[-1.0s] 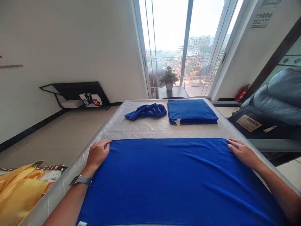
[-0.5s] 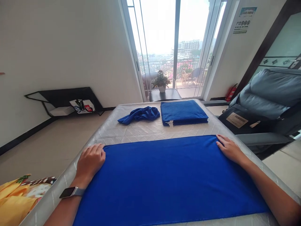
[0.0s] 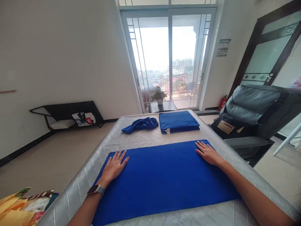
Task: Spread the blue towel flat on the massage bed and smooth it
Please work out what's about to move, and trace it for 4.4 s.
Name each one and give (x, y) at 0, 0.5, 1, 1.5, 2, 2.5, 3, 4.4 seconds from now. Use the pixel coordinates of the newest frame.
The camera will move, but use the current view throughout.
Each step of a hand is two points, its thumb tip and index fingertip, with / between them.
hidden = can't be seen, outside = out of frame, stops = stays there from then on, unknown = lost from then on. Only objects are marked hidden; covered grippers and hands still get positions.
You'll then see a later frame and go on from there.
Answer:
left hand: (127, 158)/(125, 150) (163, 152)/(163, 145) (114, 158)/(113, 152) (115, 157)/(111, 151) (163, 155)/(161, 148) (117, 158)/(114, 153) (116, 158)/(111, 153) (129, 184)/(128, 170)
right hand: (196, 150)/(195, 143) (157, 157)/(155, 148) (204, 145)/(205, 140) (205, 146)/(205, 140) (160, 155)/(159, 147) (204, 146)/(205, 140) (205, 146)/(206, 140) (193, 173)/(190, 161)

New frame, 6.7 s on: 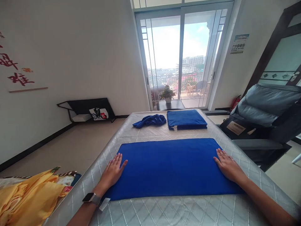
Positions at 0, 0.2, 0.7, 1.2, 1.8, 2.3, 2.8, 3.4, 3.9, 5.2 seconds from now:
left hand: (126, 163)/(122, 154) (118, 166)/(115, 158) (114, 166)/(116, 158) (149, 150)/(152, 144) (134, 150)/(136, 144) (128, 148)/(126, 143) (127, 148)/(135, 140) (150, 155)/(151, 146) (151, 155)/(150, 146) (132, 146)/(129, 142)
right hand: (214, 160)/(215, 151) (225, 161)/(225, 153) (234, 157)/(225, 150) (189, 148)/(183, 141) (209, 146)/(210, 140) (216, 146)/(216, 141) (202, 146)/(192, 138) (173, 149)/(173, 142) (208, 145)/(210, 139) (209, 145)/(211, 139)

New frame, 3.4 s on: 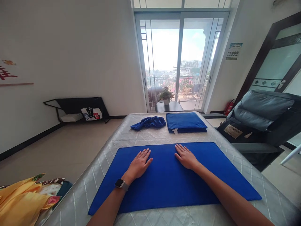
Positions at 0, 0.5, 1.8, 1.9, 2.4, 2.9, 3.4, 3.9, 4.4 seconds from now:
left hand: (151, 160)/(151, 150) (151, 160)/(151, 150) (130, 151)/(127, 145) (131, 151)/(127, 145) (131, 151)/(128, 145) (129, 153)/(128, 146) (131, 149)/(129, 146) (168, 155)/(168, 147) unknown
right hand: (175, 154)/(175, 146) (209, 149)/(211, 143) (211, 149)/(212, 143) (211, 149)/(212, 143) (167, 151)/(169, 144) (206, 147)/(208, 142) (209, 147)/(211, 142) stops

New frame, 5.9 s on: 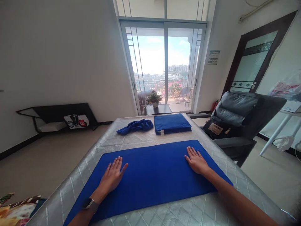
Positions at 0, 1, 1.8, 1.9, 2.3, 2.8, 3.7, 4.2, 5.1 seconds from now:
left hand: (124, 168)/(123, 160) (124, 170)/(119, 159) (131, 185)/(130, 169) (115, 190)/(115, 175) (103, 196)/(106, 183) (100, 198)/(106, 184) (100, 197)/(105, 183) (101, 197)/(105, 181) (100, 197)/(105, 180)
right hand: (185, 156)/(187, 148) (183, 158)/(183, 149) (178, 169)/(178, 158) (192, 166)/(191, 156) (201, 166)/(201, 156) stops

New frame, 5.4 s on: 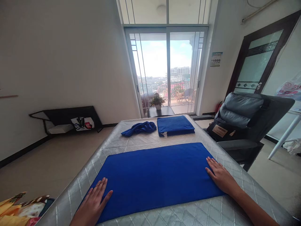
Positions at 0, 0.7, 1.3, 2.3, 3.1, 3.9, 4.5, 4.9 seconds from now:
left hand: (108, 198)/(110, 183) (107, 200)/(112, 184) (108, 198)/(110, 183) (166, 182)/(162, 168) (105, 200)/(108, 184) (103, 196)/(106, 184) (161, 169)/(157, 158) (154, 166)/(148, 157)
right hand: (206, 169)/(205, 159) (206, 169)/(205, 159) (206, 169)/(205, 159) (161, 176)/(161, 166) (210, 173)/(209, 162) (213, 172)/(211, 161) (162, 166)/(162, 157) (169, 161)/(171, 153)

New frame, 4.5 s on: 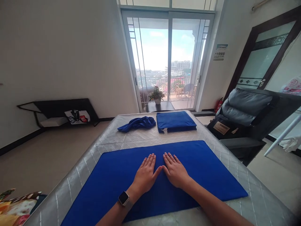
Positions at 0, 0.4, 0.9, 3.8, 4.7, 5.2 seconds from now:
left hand: (161, 169)/(157, 157) (153, 166)/(147, 155) (116, 159)/(108, 155) (149, 173)/(151, 161) (155, 154)/(156, 147) (123, 158)/(122, 150)
right hand: (162, 166)/(162, 156) (169, 161)/(171, 152) (200, 152)/(202, 146) (180, 161)/(177, 153) (156, 155)/(157, 147) (191, 149)/(192, 142)

